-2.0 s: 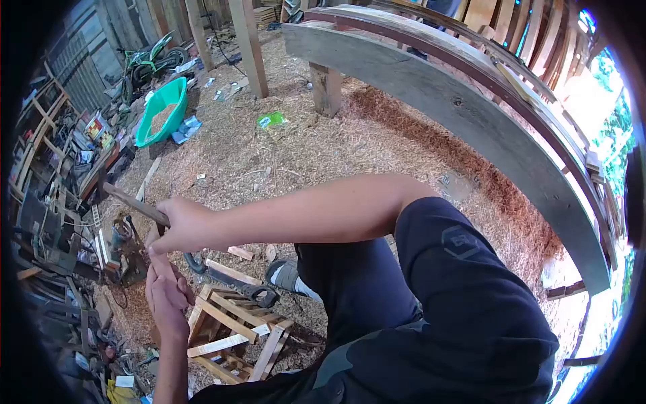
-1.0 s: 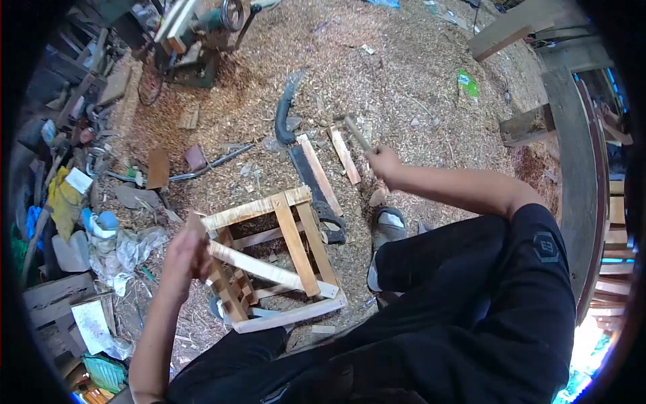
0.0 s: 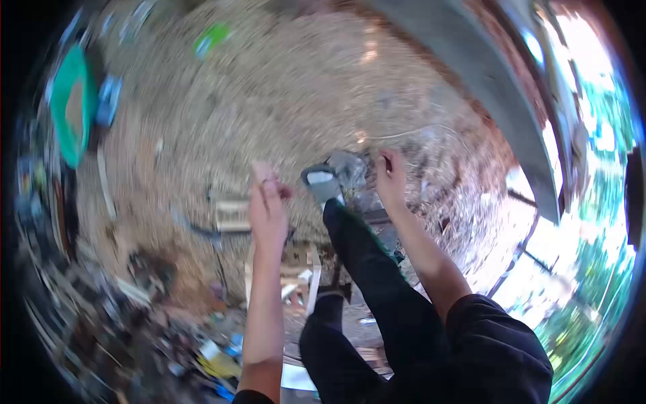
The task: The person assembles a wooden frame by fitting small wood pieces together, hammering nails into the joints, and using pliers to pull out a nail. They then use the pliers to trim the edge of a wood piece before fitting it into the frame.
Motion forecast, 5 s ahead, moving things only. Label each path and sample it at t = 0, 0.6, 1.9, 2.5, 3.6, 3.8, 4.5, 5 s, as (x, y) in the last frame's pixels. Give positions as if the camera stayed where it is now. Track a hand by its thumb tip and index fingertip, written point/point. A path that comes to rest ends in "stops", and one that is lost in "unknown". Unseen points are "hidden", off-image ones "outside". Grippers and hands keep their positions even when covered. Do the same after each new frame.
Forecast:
short wood slat with angled tip: (263, 175) outside (226, 97) (285, 344) (307, 380) (296, 384) (286, 399) (280, 403)
pliers with yellow-green handles: hidden hidden (417, 142) (291, 304) (272, 366) (273, 379) (251, 403) (285, 385)
left hand: (268, 181)/(278, 178) outside (223, 96)/(231, 100) (287, 348)/(293, 342) (312, 380)/(302, 380) (299, 385)/(293, 384) (294, 400)/(284, 397) (288, 401)/(280, 400)
right hand: (386, 158)/(387, 151) (557, 43)/(558, 42) (413, 148)/(406, 152) (314, 321)/(320, 307) (284, 363)/(273, 361) (282, 375)/(285, 368) (253, 399)/(262, 391) (294, 383)/(307, 372)

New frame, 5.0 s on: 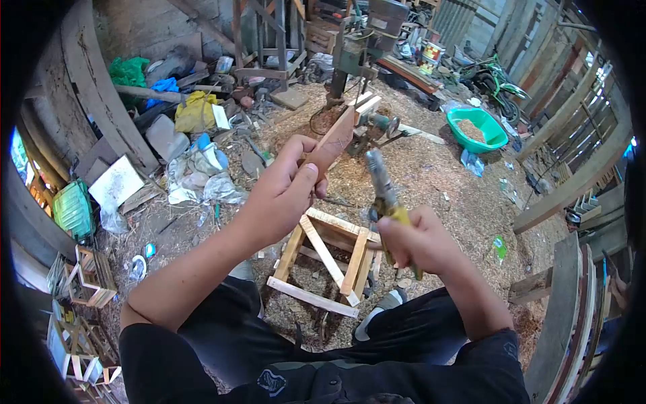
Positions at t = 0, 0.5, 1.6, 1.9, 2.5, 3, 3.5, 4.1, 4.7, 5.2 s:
short wood slat with angled tip: (329, 147) (303, 160) (349, 151) (345, 155) (352, 165) (351, 174) (330, 200) (333, 192) (327, 188) (319, 193)
pliers with yellow-green handles: (390, 202) (359, 192) (377, 194) (377, 199) (386, 213) (384, 224) (366, 227) (365, 217) stops
left hand: (314, 163)/(323, 154) (290, 174)/(297, 168) (335, 167)/(339, 159) (327, 173)/(335, 168) (328, 182)/(342, 170) (327, 196)/(335, 178) (315, 213)/(314, 209) (328, 207)/(324, 224) (316, 202)/(307, 208) (308, 203)/(302, 205)
right hand: (380, 219)/(399, 257) (360, 215)/(367, 224) (384, 199)/(381, 229) (387, 199)/(391, 230) (403, 206)/(367, 232) (399, 242)/(379, 259) (366, 238)/(369, 228) (356, 231)/(363, 224) (357, 227)/(361, 225) (353, 231)/(347, 229)

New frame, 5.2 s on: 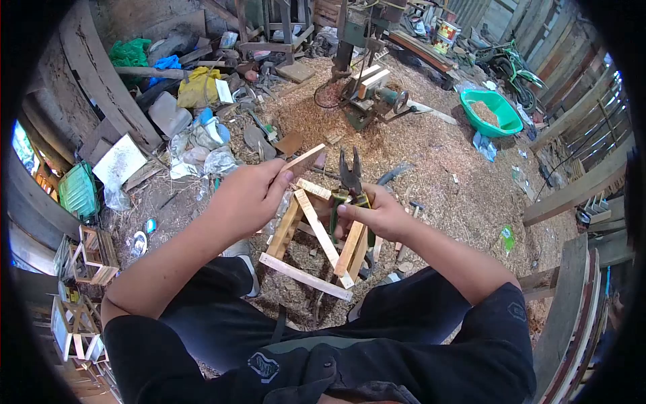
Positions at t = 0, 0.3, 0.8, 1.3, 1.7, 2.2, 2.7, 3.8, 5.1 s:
short wood slat with angled tip: (301, 165) (300, 164) (300, 178) (296, 191) (294, 194) (304, 184) (316, 167) (304, 146) (312, 170)
pliers with yellow-green handles: (350, 194) (336, 205) (337, 210) (334, 216) (334, 219) (341, 219) (347, 210) (356, 196) (354, 215)
left hand: (287, 175)/(283, 177) (288, 177)/(285, 172) (287, 189)/(289, 180) (285, 200)/(275, 200) (283, 202)/(275, 201) (292, 195)/(286, 191) (303, 180)/(304, 176) (286, 158)/(292, 170) (291, 171)/(289, 191)
right hand: (339, 208)/(333, 206) (329, 221)/(329, 218) (334, 227)/(335, 223) (338, 235)/(333, 218) (336, 237)/(349, 228) (327, 233)/(329, 235) (326, 231)/(335, 237) (336, 210)/(348, 216) (339, 223)/(341, 239)

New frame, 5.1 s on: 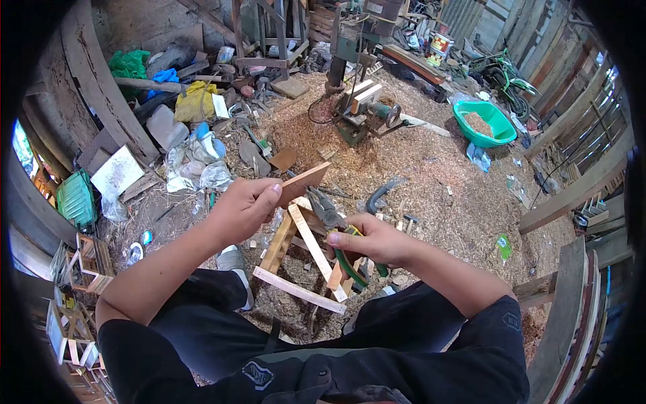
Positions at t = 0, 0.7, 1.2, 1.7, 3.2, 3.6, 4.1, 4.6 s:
short wood slat with angled tip: (300, 185) (303, 214) (313, 202) (313, 186) (287, 208) (288, 210) (286, 220) (290, 220)
pliers with yellow-green handles: (341, 228) (341, 259) (345, 249) (342, 235) (331, 237) (327, 234) (327, 246) (326, 246)
left hand: (279, 186)/(279, 206) (284, 218)/(297, 227) (295, 219)/(293, 210) (292, 207)/(282, 200) (273, 222)/(292, 208) (276, 230)/(293, 211) (270, 239)/(287, 219) (276, 240)/(285, 217)
right hand: (326, 236)/(329, 252) (340, 278)/(338, 292) (340, 268)/(341, 282) (332, 246)/(335, 270) (318, 248)/(322, 259) (314, 244)/(319, 248) (309, 254)/(315, 258) (305, 255)/(319, 266)

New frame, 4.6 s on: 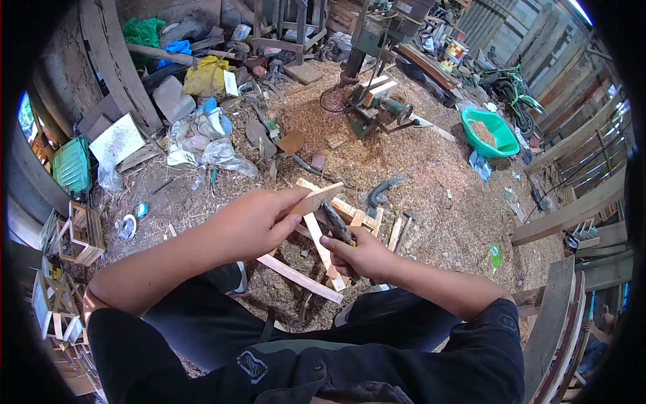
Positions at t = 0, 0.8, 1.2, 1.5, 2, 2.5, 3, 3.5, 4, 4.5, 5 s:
short wood slat with angled tip: (313, 201) (308, 199) (314, 184) (325, 188) (328, 187) (335, 187) (339, 185) (342, 194) (333, 203) (329, 196) (337, 192)
pliers with yellow-green handles: (341, 232) (342, 234) (349, 226) (351, 228) (356, 228) (356, 229) (362, 225) (356, 233) (355, 226) (351, 214) (358, 218)
left hand: (297, 221)/(307, 198) (295, 213)/(301, 198) (304, 197)/(309, 180) (310, 203)/(319, 185) (304, 201)/(318, 182) (312, 205)/(326, 184) (325, 194)/(325, 190) (330, 210)/(333, 226) (321, 200)/(331, 229) (330, 199)/(336, 204) (328, 196)/(320, 211)
right hand: (319, 239)/(331, 252) (329, 249)/(335, 252) (333, 235)/(328, 242) (336, 239)/(335, 250) (338, 237)/(338, 249) (339, 237)/(334, 244) (342, 244)/(348, 252) (334, 253)/(342, 257) (337, 244)/(346, 245) (343, 231)/(344, 223) (350, 240)/(355, 239)

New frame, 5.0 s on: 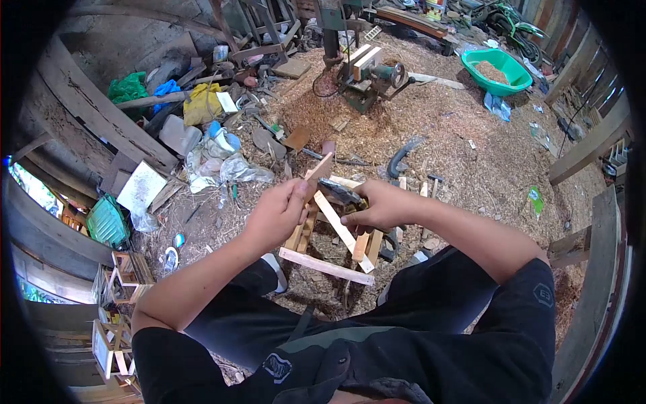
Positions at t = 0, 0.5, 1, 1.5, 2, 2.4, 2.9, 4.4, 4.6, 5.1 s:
short wood slat with angled tip: (316, 178) (325, 201) (318, 199) (322, 204) (309, 203) (302, 183) (295, 170) (307, 194) (307, 201) (306, 202)
pliers with yellow-green handles: (348, 198) (353, 218) (343, 217) (344, 214) (340, 192) (366, 208) (347, 199) (339, 210) (338, 217) (342, 217)
left hand: (305, 185)/(306, 201) (309, 204)/(302, 216) (306, 207)/(303, 218) (314, 204)/(312, 227) (309, 194)/(313, 210) (288, 189)/(297, 201) (279, 178)/(292, 184) (288, 193)/(290, 205) (286, 199)/(293, 210) (288, 198)/(282, 213)
right hand: (344, 222)/(352, 219) (348, 245)/(361, 241) (334, 238)/(348, 235) (352, 229)/(354, 223) (354, 193)/(359, 194) (346, 205)/(355, 213) (344, 214)/(329, 202) (349, 229)/(331, 216) (350, 234)/(327, 227) (356, 233)/(331, 232)

